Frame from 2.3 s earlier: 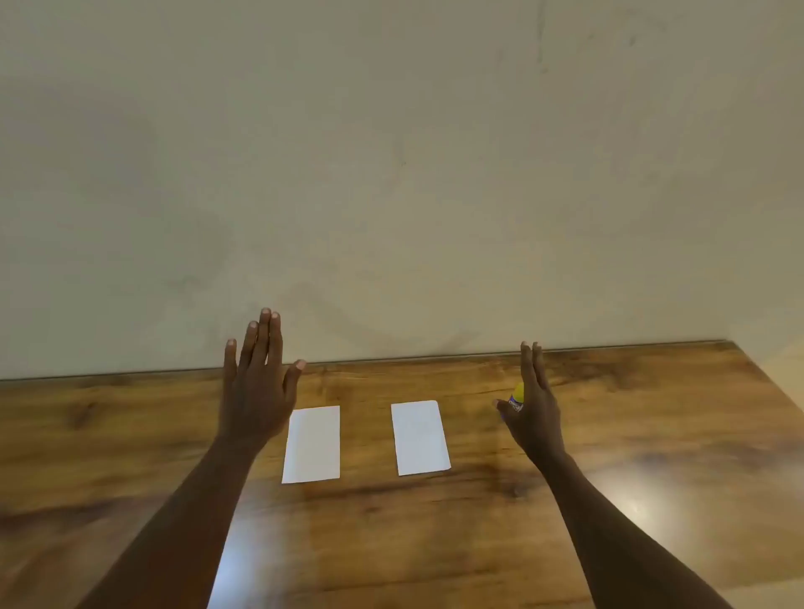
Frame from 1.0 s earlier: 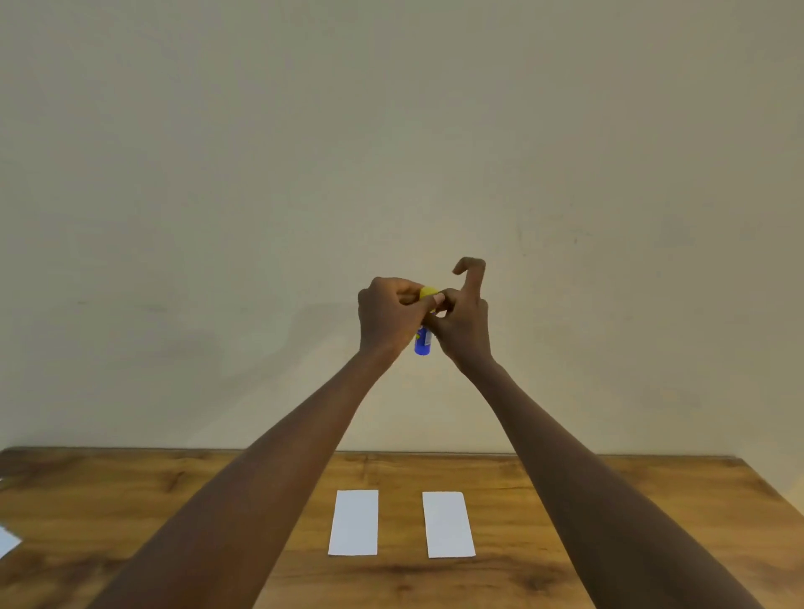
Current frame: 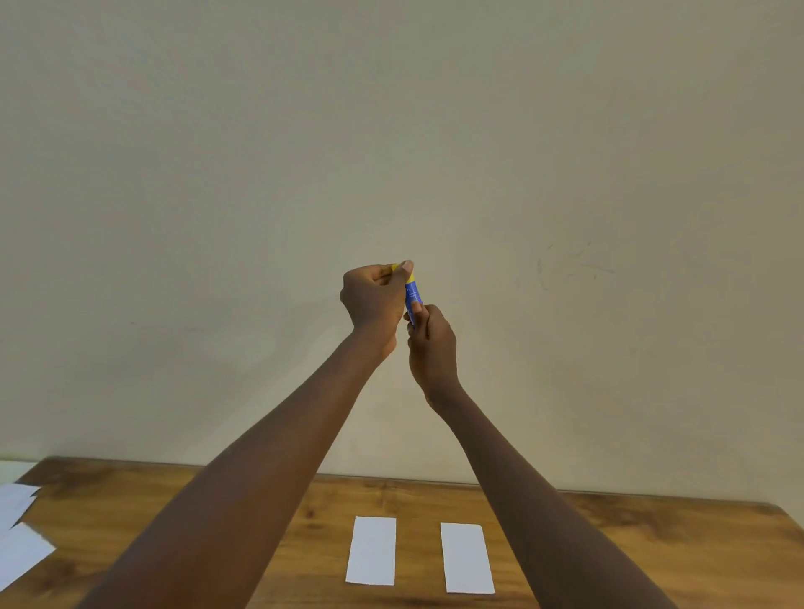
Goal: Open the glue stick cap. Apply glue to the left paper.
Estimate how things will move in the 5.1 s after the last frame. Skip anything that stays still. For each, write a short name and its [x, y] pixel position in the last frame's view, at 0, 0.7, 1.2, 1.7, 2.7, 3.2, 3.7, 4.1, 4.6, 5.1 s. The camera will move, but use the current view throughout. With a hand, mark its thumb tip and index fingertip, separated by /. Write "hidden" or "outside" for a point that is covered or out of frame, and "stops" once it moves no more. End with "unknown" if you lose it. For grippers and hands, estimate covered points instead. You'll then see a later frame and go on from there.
blue glue stick: [413, 299] [425, 294] [442, 297] [427, 268] [424, 267] [425, 266] [430, 265] stops
yellow glue stick cap: [403, 271] [420, 268] [398, 263] [399, 259] hidden hidden [403, 259] [407, 260] hidden hidden
left hand: [404, 262]/[406, 275] [413, 255]/[428, 268] [394, 253]/[410, 245] [424, 237]/[428, 255] [410, 240]/[431, 249] [415, 238]/[435, 251] [419, 236]/[437, 252] stops
right hand: [417, 304]/[405, 326] [411, 293]/[417, 313] [432, 295]/[428, 313] [411, 296]/[435, 292] [420, 286]/[420, 295] [416, 293]/[424, 300] [417, 291]/[429, 302] [414, 290]/[433, 299] [418, 292]/[436, 296] [423, 291]/[431, 305]

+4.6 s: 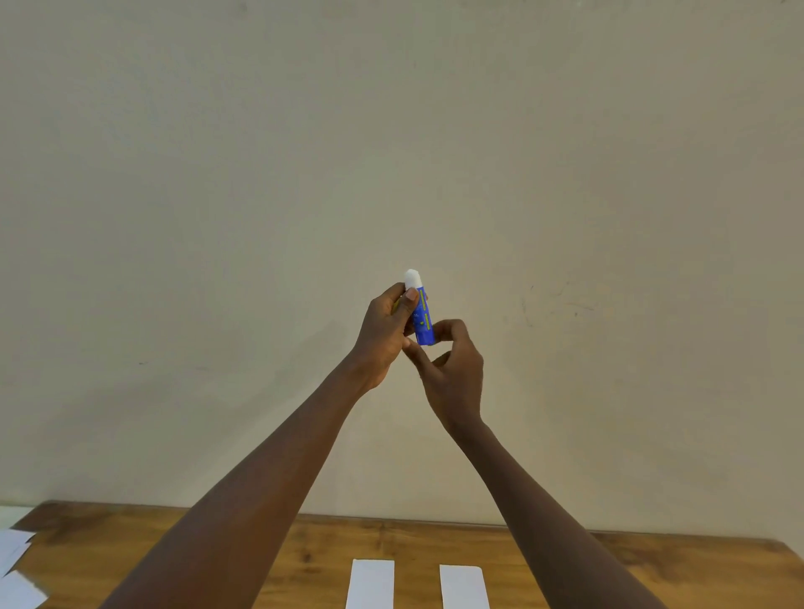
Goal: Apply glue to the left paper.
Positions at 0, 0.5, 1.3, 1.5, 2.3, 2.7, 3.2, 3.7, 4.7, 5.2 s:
blue glue stick: [421, 310] [420, 308] [423, 312] [421, 312] [421, 308] [420, 308] [420, 310] [427, 313] [430, 355] [407, 481]
yellow glue stick cap: hidden hidden [399, 306] [399, 305] [398, 304] hidden hidden hidden [406, 351] [386, 476]
left hand: [413, 286]/[427, 300] [412, 283]/[427, 298] [414, 287]/[427, 302] [412, 290]/[428, 302] [413, 285]/[428, 299] [412, 288]/[426, 298] [415, 289]/[427, 302] [419, 292]/[433, 301] [430, 335]/[431, 344] [399, 467]/[402, 469]
right hand: [408, 332]/[425, 335] [412, 331]/[421, 343] [417, 337]/[422, 348] [413, 335]/[418, 341] [414, 328]/[420, 335] [416, 328]/[418, 339] [410, 337]/[415, 341] [421, 337]/[417, 343] [420, 364]/[433, 343] [401, 494]/[405, 472]

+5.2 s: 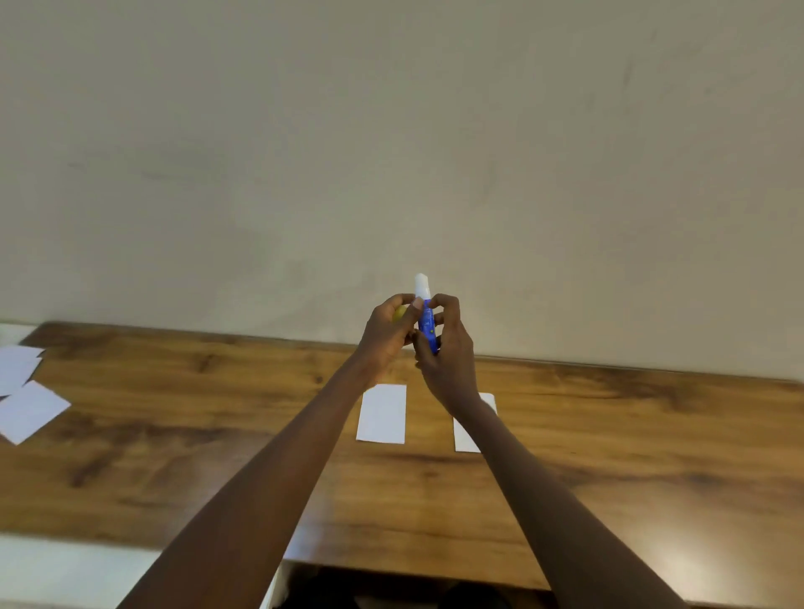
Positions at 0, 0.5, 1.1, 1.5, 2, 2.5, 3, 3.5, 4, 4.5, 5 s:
blue glue stick: [427, 318] [397, 376] [397, 383] [400, 381] [398, 388] [387, 395] [411, 377] [416, 412] [435, 401] [410, 374] [392, 394]
yellow glue stick cap: [401, 311] [350, 383] hidden hidden hidden hidden hidden hidden hidden hidden hidden
small white paper: [382, 413] [378, 408] [391, 410] [392, 407] [394, 410] [395, 409] [395, 408] [394, 407] [393, 411] [396, 404] [397, 403]
left hand: [418, 301]/[421, 304] [363, 392]/[357, 373] [373, 409]/[350, 383] stops
right hand: [419, 331]/[425, 307] [371, 394]/[387, 368] [385, 418]/[387, 381] [399, 370]/[391, 369] [376, 394]/[382, 390] [369, 401]/[373, 398] [393, 379]/[401, 379] [402, 414]/[418, 390] [416, 400]/[433, 376] [387, 372]/[394, 362] [372, 401]/[376, 398]

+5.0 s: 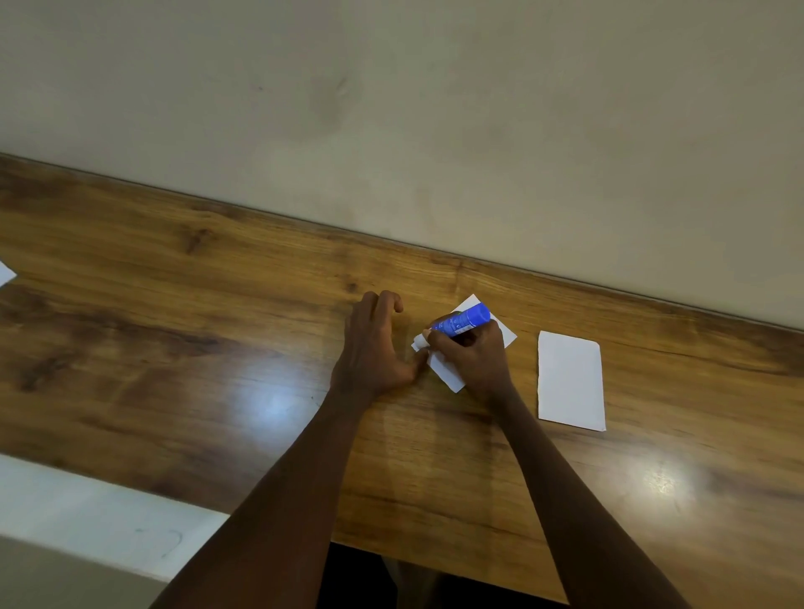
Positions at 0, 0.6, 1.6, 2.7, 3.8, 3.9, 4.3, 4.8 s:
blue glue stick: [455, 325] [491, 303] [533, 334] [486, 313] [498, 316] [502, 319] [495, 375] [492, 380]
right hand: [426, 332]/[431, 327] [463, 308]/[472, 300] [470, 331]/[524, 312] [448, 293]/[456, 287] [478, 306]/[489, 302] [483, 304]/[498, 297] [453, 371]/[492, 347] [444, 377]/[497, 352]

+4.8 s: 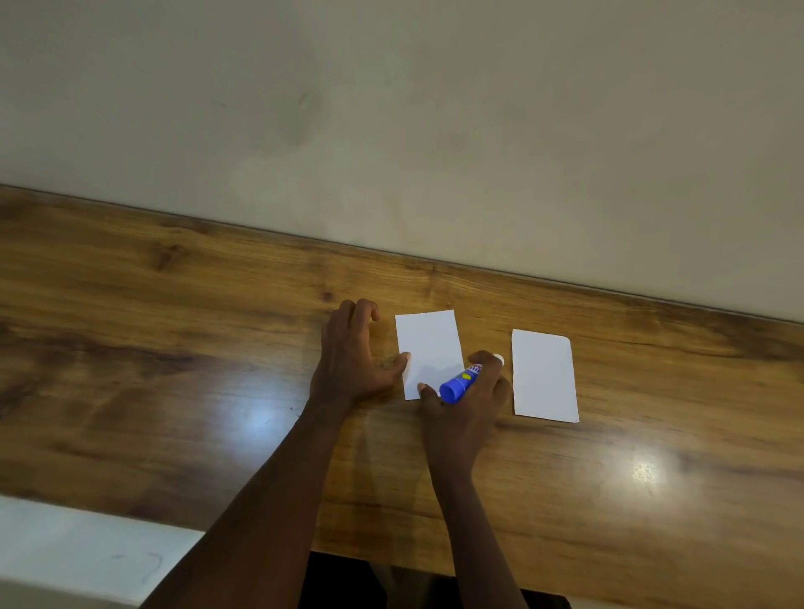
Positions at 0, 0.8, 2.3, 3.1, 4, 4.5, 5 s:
blue glue stick: [467, 379] [482, 363] [452, 327] [454, 320] [475, 334] [499, 348] [473, 312]
small white paper: [430, 354] [418, 337] [432, 350] [435, 347] [436, 344] [436, 337] [434, 353]
right hand: [422, 380]/[471, 352] [413, 346]/[491, 331] [438, 311]/[432, 314] [430, 318]/[437, 317] [449, 332]/[473, 305] [446, 336]/[502, 319] [441, 340]/[459, 290]

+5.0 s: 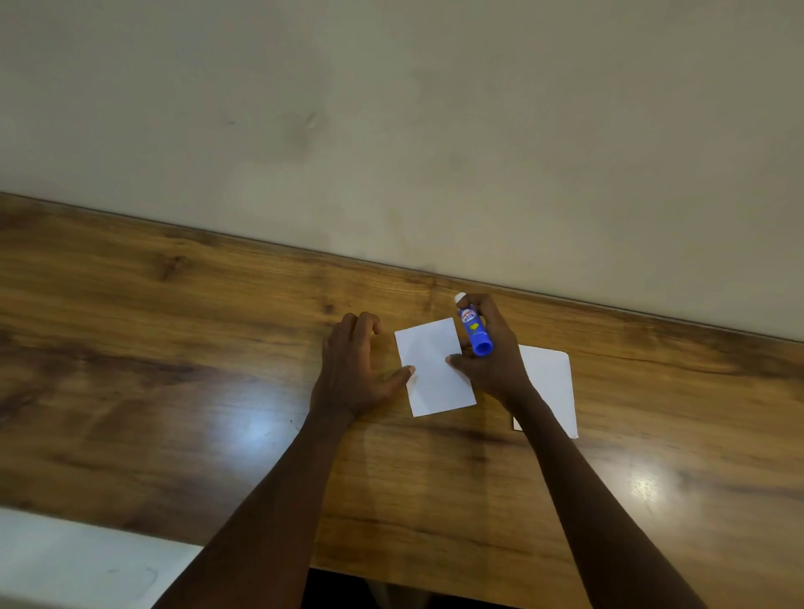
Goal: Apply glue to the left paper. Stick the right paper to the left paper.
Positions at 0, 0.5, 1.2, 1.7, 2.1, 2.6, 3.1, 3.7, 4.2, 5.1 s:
blue glue stick: [474, 326] [451, 340] [464, 329] [485, 329] [432, 380] [448, 355] [701, 306] hidden outside [783, 452]
yellow glue stick cap: hidden hidden hidden hidden hidden [356, 327] [523, 287] hidden outside [672, 429]
left hand: [412, 365]/[382, 330] [412, 369]/[381, 331] [411, 368]/[379, 330] [409, 368]/[380, 330] [412, 366]/[384, 333] [370, 323]/[373, 320] [547, 236]/[579, 243] unknown
right hand: [442, 354]/[460, 304] [421, 326]/[431, 323] [443, 323]/[450, 321] [471, 308]/[474, 301] [425, 389]/[422, 336] [418, 363]/[433, 318] [773, 292]/[701, 234] unknown

